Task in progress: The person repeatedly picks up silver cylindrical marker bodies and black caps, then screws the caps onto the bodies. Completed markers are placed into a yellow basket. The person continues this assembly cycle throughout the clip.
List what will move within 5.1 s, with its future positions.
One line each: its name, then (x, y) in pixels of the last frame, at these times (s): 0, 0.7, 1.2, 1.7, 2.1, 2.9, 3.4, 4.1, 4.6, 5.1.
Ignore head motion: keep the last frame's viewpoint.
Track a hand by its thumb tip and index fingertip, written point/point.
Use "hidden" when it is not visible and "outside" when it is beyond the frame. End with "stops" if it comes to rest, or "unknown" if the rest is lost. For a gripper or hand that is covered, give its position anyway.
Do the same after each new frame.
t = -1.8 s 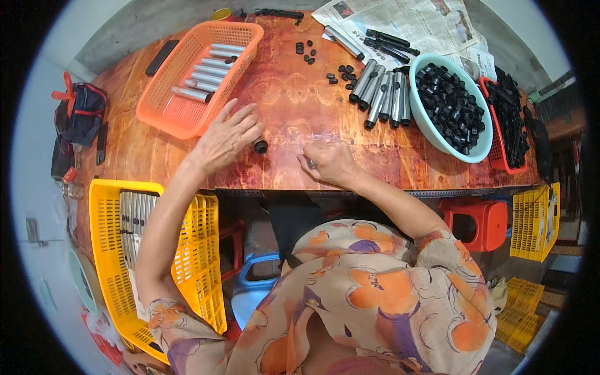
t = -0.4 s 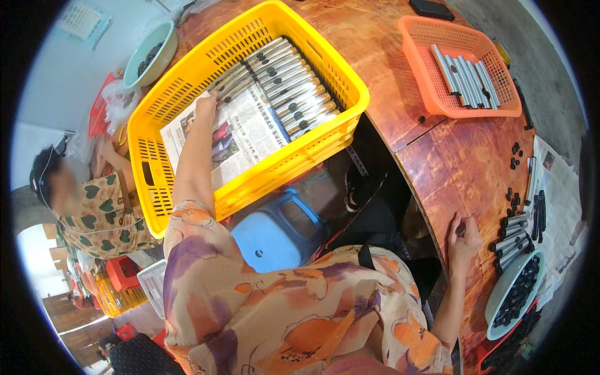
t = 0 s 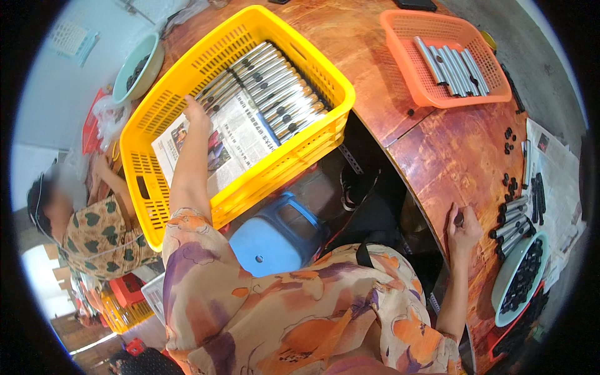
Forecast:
metal hand tool with cylindrical grip: (459, 219) (461, 219) (461, 219) (460, 224) (449, 215) (460, 263) (481, 274) (520, 247) (518, 247) (518, 260)
silver marker body with black cap: (509, 225) (509, 225) (509, 225) (509, 225) (509, 225) (509, 212) (499, 238) (491, 243) (488, 244) (484, 264)
left hand: (186, 99)/(192, 103) (202, 96)/(201, 97) (198, 96)/(200, 97) (190, 92)/(195, 92) (176, 86)/(181, 92) (512, 218)/(515, 203) (508, 233)/(512, 212) (496, 248)/(497, 233) (493, 249)/(494, 236) (489, 272)/(488, 262)
right hand: (457, 204)/(461, 217) (459, 204)/(463, 219) (459, 204)/(463, 220) (457, 208)/(460, 218) (451, 204)/(454, 213) (461, 255)/(462, 262) (484, 259)/(477, 268) (547, 235)/(531, 241) (540, 228)/(527, 245) (536, 245)/(525, 256)

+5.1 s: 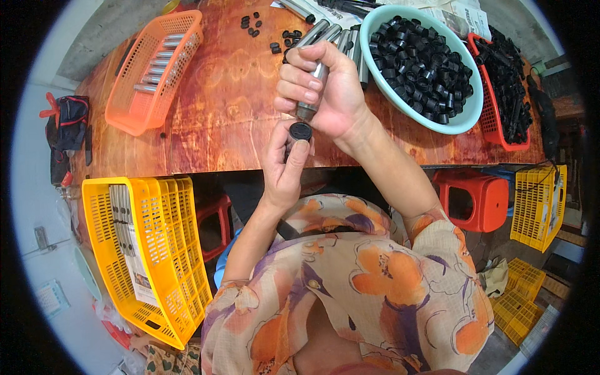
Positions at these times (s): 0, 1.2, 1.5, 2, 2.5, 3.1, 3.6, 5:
metal hand tool with cylindrical grip: (314, 87) (321, 93) (316, 88) (293, 88) (300, 78) (308, 86) (306, 86) (283, 83)
silver marker body with black cap: (297, 141) (302, 137) (297, 136) (277, 130) (280, 125) (276, 129) (283, 129) (282, 125)
left hand: (303, 142)/(307, 130) (303, 138)/(306, 115) (300, 133)/(311, 120) (292, 121)/(292, 110) (299, 129)/(291, 118) (290, 134)/(289, 115) (297, 133)/(295, 121) (303, 122)/(298, 114)
right hand: (308, 47)/(322, 69) (310, 69)/(320, 90) (290, 91)/(308, 102) (258, 94)/(280, 105) (296, 34)/(298, 61) (297, 29)/(314, 57) (299, 37)/(320, 60) (237, 98)/(275, 111)

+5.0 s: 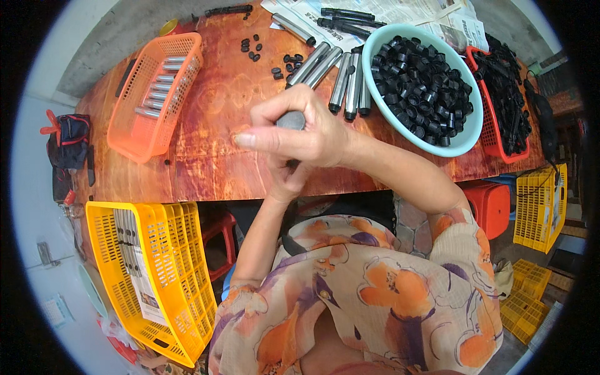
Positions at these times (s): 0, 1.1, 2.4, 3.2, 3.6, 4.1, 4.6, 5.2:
metal hand tool with cylindrical grip: (292, 126) (342, 108) (366, 158) (316, 101) (316, 102) (313, 108) (307, 108) (321, 119)
silver marker body with black cap: (291, 163) (272, 145) (187, 107) stops
silver marker body with black cap: (307, 65) (307, 65) (306, 64) (300, 157) (303, 158) (303, 152) (300, 154) (307, 160)
left hand: (308, 152)/(303, 144) (293, 143)/(270, 131) (307, 69)/(298, 63) (300, 148)/(307, 133) (300, 149)/(309, 135) (304, 145)/(306, 141) (302, 142)/(300, 120) (329, 148)/(321, 142)
right hand: (247, 143)/(285, 153) (333, 55)/(349, 92) (358, 123)/(367, 146) (309, 53)/(326, 73) (309, 51)/(325, 75) (300, 55)/(318, 86) (268, 86)/(283, 112) (286, 99)/(302, 123)

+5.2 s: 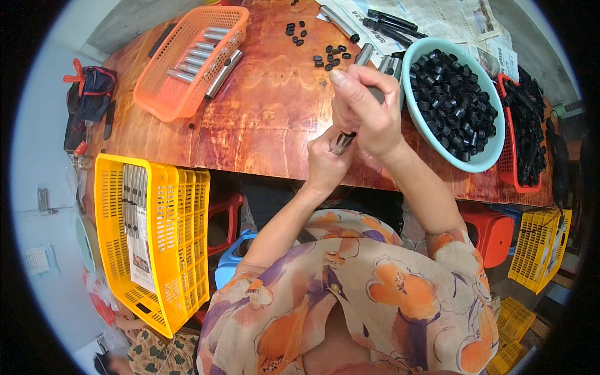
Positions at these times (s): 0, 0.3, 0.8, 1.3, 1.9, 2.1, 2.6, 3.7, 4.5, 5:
metal hand tool with cylindrical grip: (366, 105) (370, 96) (414, 108) (383, 166) (392, 156) (396, 129) (366, 99) (373, 100) (371, 120) (373, 109)
silver marker body with black cap: (340, 144) (341, 138) (290, 99) (230, 86) stops
silver marker body with black cap: (368, 72) (368, 72) (368, 72) (368, 72) (336, 66) (335, 97) (346, 138) (350, 135) (345, 153) (348, 145)
left hand: (357, 140)/(351, 134) (357, 143)/(349, 142) (299, 110)/(281, 106) (292, 69)/(283, 58) (344, 73)/(334, 68) (336, 101)/(335, 100) (353, 139)/(345, 135) (357, 137)/(343, 136) (368, 164)/(366, 151) (370, 148)/(359, 139)
right hand: (336, 79)/(346, 105) (346, 63)/(358, 93) (421, 59)/(427, 95) (377, 135)/(384, 155) (389, 122)/(395, 145) (400, 84)/(405, 112) (373, 48)/(383, 72) (377, 48)/(386, 82) (344, 109)/(369, 128) (349, 78)/(369, 107)

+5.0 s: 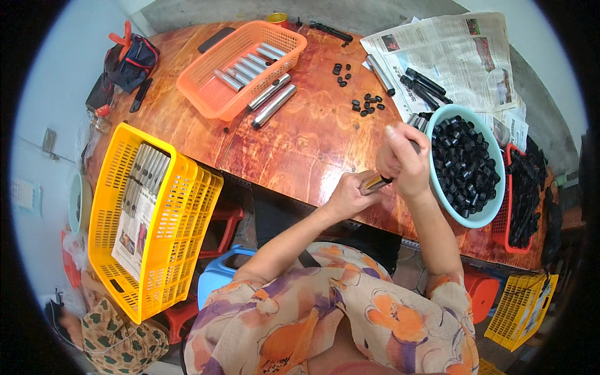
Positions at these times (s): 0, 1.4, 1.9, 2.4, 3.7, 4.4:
metal hand tool with cylindrical grip: (403, 158) (390, 209) (388, 209) (407, 186) (396, 147) (398, 146)
silver marker body with black cap: (372, 185) (286, 111) stops
silver marker body with black cap: (408, 138) (408, 138) (389, 125) (372, 162) (372, 173) (373, 171)
left hand: (386, 192)/(377, 183) (376, 128)/(374, 115) (385, 129)/(381, 118) (369, 162)/(363, 167) (367, 178)/(360, 177) (368, 177)/(361, 175)
right hand: (391, 129)/(399, 156) (391, 183)/(396, 199) (390, 186)/(392, 202) (419, 152)/(417, 175) (411, 106)/(413, 130) (410, 106)/(410, 133)

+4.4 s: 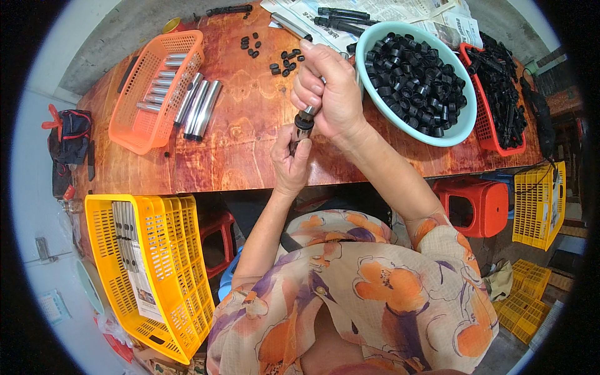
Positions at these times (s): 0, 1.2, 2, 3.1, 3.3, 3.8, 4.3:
metal hand tool with cylindrical grip: (315, 94) (319, 111) (341, 89) (325, 104) stops
silver marker body with black cap: (300, 133) (310, 147) (307, 141) (309, 152) stops
left hand: (309, 138)/(303, 138) (320, 142)/(313, 137) (328, 143)/(317, 142) (311, 160)/(314, 168) stops
right hand: (308, 45)/(323, 73) (290, 88)/(313, 111) (342, 35)/(353, 65) (317, 54)/(332, 78) (316, 53)/(332, 78) (318, 56)/(335, 80) (302, 74)/(324, 101)

